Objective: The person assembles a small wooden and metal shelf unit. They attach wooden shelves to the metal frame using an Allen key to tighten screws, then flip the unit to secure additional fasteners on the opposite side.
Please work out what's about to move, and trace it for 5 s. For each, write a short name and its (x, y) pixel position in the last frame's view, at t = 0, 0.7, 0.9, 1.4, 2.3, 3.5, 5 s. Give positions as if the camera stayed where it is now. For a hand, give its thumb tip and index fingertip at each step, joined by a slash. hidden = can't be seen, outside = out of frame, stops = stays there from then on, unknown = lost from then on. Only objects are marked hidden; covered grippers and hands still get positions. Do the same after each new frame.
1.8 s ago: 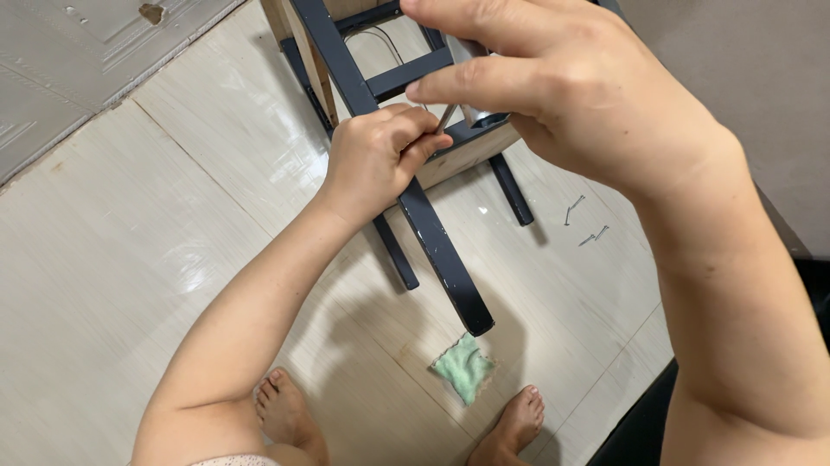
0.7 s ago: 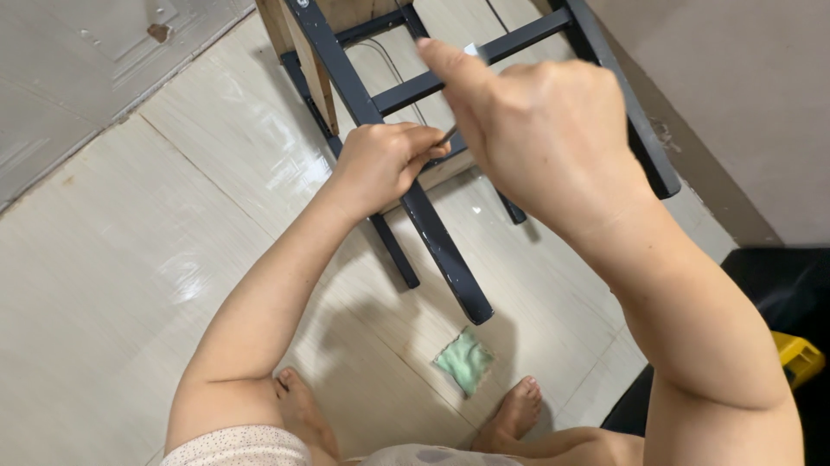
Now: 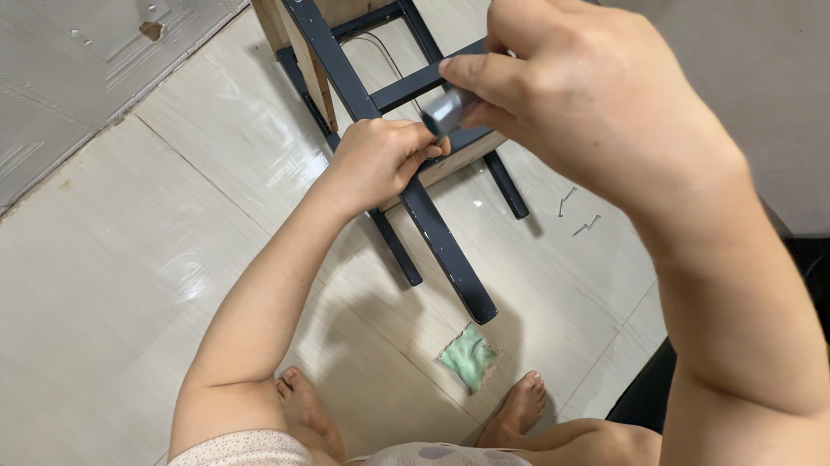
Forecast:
silver T-shaped socket wrench screwdriver: (450, 109) (479, 99) (460, 81) (477, 98) (477, 105) hidden (446, 81)
left hand: (433, 149)/(441, 146) (448, 144)/(449, 136) (445, 143)/(447, 142) (451, 142)/(444, 134) (449, 144)/(445, 132) (454, 141)/(445, 136) (456, 131)/(446, 132)
right hand: (470, 122)/(457, 69) (510, 103)/(475, 66) (474, 110)/(473, 56) (519, 65)/(467, 48) (506, 111)/(462, 81) (449, 91)/(435, 46) (464, 99)/(473, 69)

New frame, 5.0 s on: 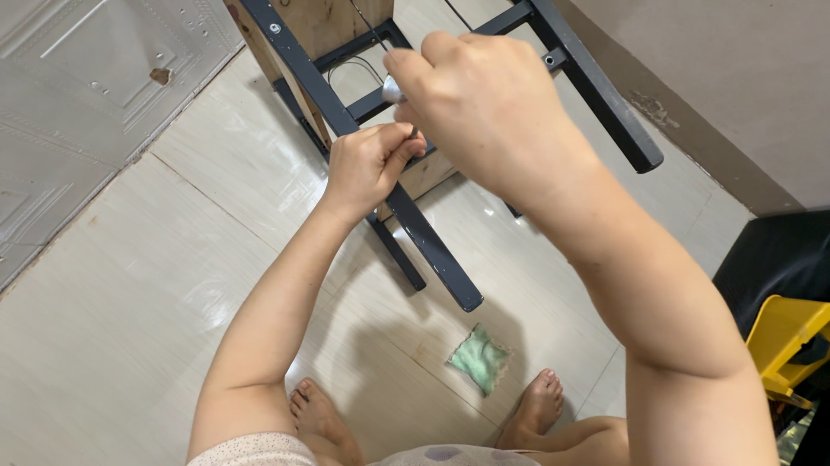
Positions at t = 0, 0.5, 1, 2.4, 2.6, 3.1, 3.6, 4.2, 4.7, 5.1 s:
wood and black metal shelf unit: (383, 106) (383, 106) (383, 106) (383, 106) (383, 106) (383, 106) (383, 106) (383, 106) (435, 89) (425, 89)
silver T-shaped socket wrench screwdriver: (396, 91) (416, 103) (400, 86) hidden hidden (401, 99) (409, 59) (466, 78) (618, 45) (594, 64)
left hand: (422, 136)/(415, 138) (419, 140)/(412, 145) (419, 138)/(412, 147) (420, 139)/(416, 132) (417, 136)/(416, 127) (418, 133)/(419, 129) (414, 134)/(415, 133) (435, 133)/(441, 126) (345, 126)/(320, 137) (307, 109)/(300, 136)
right hand: (416, 106)/(418, 77) (445, 122)/(400, 103) (402, 104)/(395, 44) (405, 72)/(426, 79) (393, 68)/(409, 71) (425, 110)/(435, 79) (404, 86)/(444, 87) (441, 111)/(442, 104) (612, 62)/(623, 79) (593, 83)/(603, 92)

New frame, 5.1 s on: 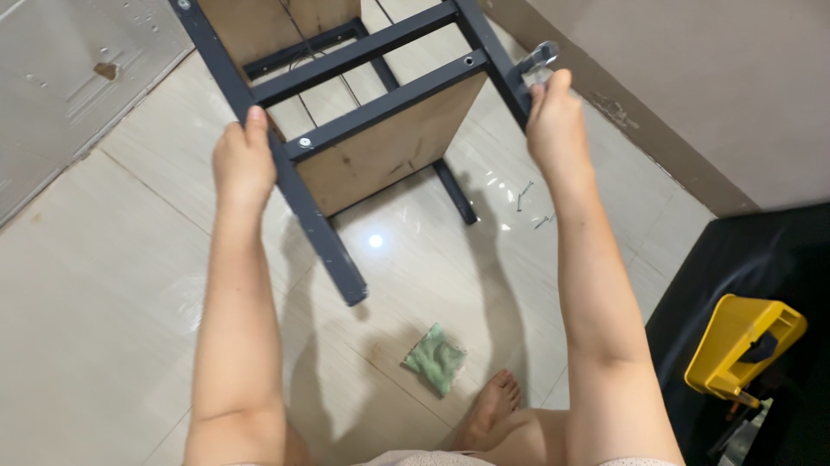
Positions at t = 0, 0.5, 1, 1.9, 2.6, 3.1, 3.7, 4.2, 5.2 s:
silver T-shaped socket wrench screwdriver: (537, 65) (514, 140) (497, 109) (509, 105) (454, 84) (449, 90) (446, 97) (445, 105) (461, 94)
left hand: (256, 108)/(254, 136) (247, 61)/(229, 90) (347, 50)/(359, 34) (445, 102)/(439, 99) (449, 126)/(445, 75) (454, 129)/(451, 55) (438, 143)/(430, 73) (422, 129)/(430, 113) (451, 130)/(441, 115)
right hand: (537, 84)/(548, 92) (509, 168)/(520, 156) (491, 125)/(477, 120) (505, 115)/(489, 107) (450, 116)/(453, 107) (448, 112)/(458, 110) (454, 113)/(463, 108) (456, 117)/(465, 111) (447, 125)/(457, 103)

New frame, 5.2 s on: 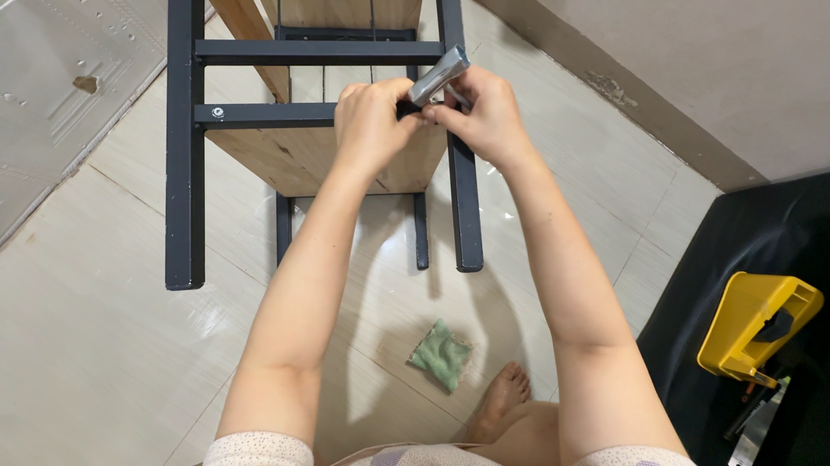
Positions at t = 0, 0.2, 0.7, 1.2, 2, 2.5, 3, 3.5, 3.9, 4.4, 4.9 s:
silver T-shaped socket wrench screwdriver: (440, 78) (436, 72) (436, 68) (428, 70) (427, 76) (431, 76) (431, 77) (424, 82) (423, 90) (421, 90) (437, 75)
left hand: (433, 118)/(420, 102) (431, 108)/(421, 102) (434, 100)/(419, 100) (426, 104)/(416, 102) (426, 111)/(419, 104) (426, 113)/(418, 108) (425, 110)/(418, 105) (419, 130)/(413, 106) (423, 132)/(417, 110) (427, 128)/(417, 103) (404, 126)/(414, 83)

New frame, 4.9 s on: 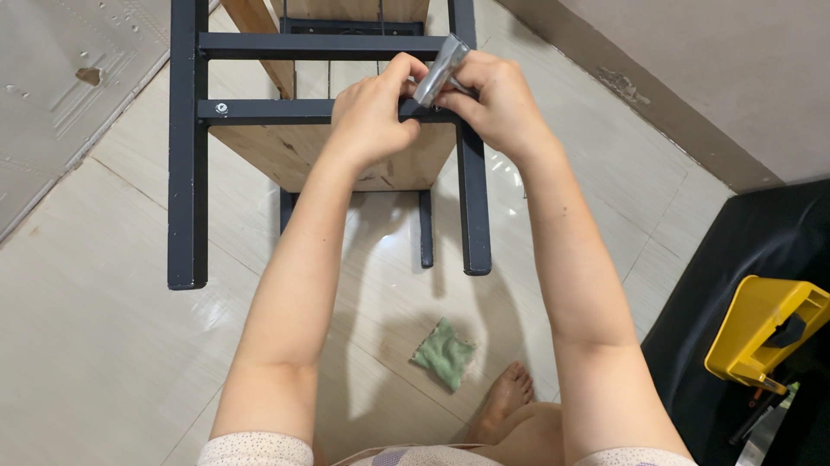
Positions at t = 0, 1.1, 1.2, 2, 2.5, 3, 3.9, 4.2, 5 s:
silver T-shaped socket wrench screwdriver: (442, 73) (427, 82) (426, 84) (422, 89) (428, 83) (428, 83) (424, 88) (484, 48) (526, 25)
left hand: (408, 125)/(419, 81) (427, 127)/(418, 97) (427, 128)/(417, 100) (431, 126)/(422, 98) (435, 121)/(423, 100) (429, 125)/(421, 97) (432, 124)/(428, 95) (443, 109)/(427, 101) (442, 94)/(436, 96)
right hand: (437, 102)/(435, 85) (429, 105)/(435, 91) (428, 106)/(435, 92) (428, 104)/(436, 88) (431, 106)/(443, 91) (441, 101)/(436, 93) (426, 100)/(451, 91) (478, 72)/(481, 57) (503, 30)/(500, 21)

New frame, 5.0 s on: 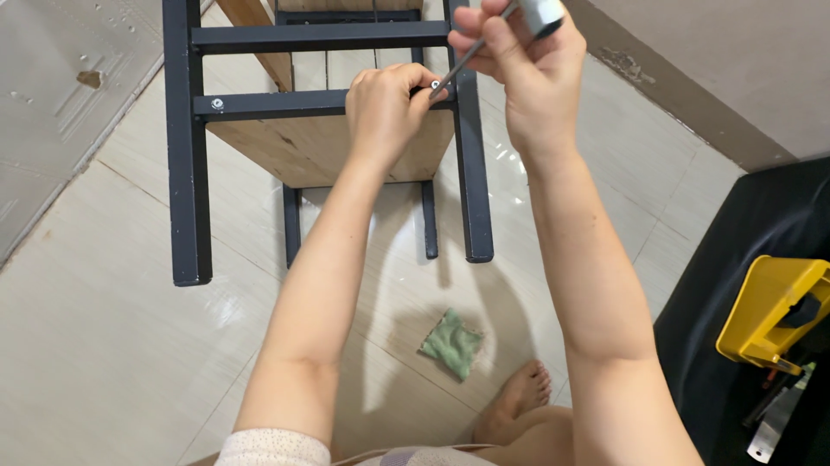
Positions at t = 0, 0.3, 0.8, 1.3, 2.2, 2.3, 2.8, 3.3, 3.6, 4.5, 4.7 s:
silver T-shaped socket wrench screwdriver: (521, 16) (512, 19) (487, 25) (499, 14) (442, 16) (443, 13) outside (437, 15) (435, 23) (431, 46) (425, 66)
small silver screw: (434, 85) (437, 88) (436, 94) (437, 95) (434, 103) (430, 103) (427, 101) (430, 109) (429, 109) (425, 109) (422, 120)
left hand: (439, 88)/(433, 91) (449, 95)/(427, 100) (442, 96)/(446, 94) (444, 98)/(448, 95) (414, 56)/outside (443, 43)/outside outside outside outside/(388, 8) (414, 0)/(422, 20) (425, 9)/(430, 4)
right hand: (498, 21)/(495, 12) (496, 15)/(502, 18) (468, 22)/(476, 16) (466, 19)/(466, 9) (418, 41)/(435, 28) (418, 37)/(435, 29) (422, 50)/(420, 39) (426, 60)/(423, 50) (427, 66)/(423, 54) (422, 74)/(419, 58) (426, 91)/(425, 78)

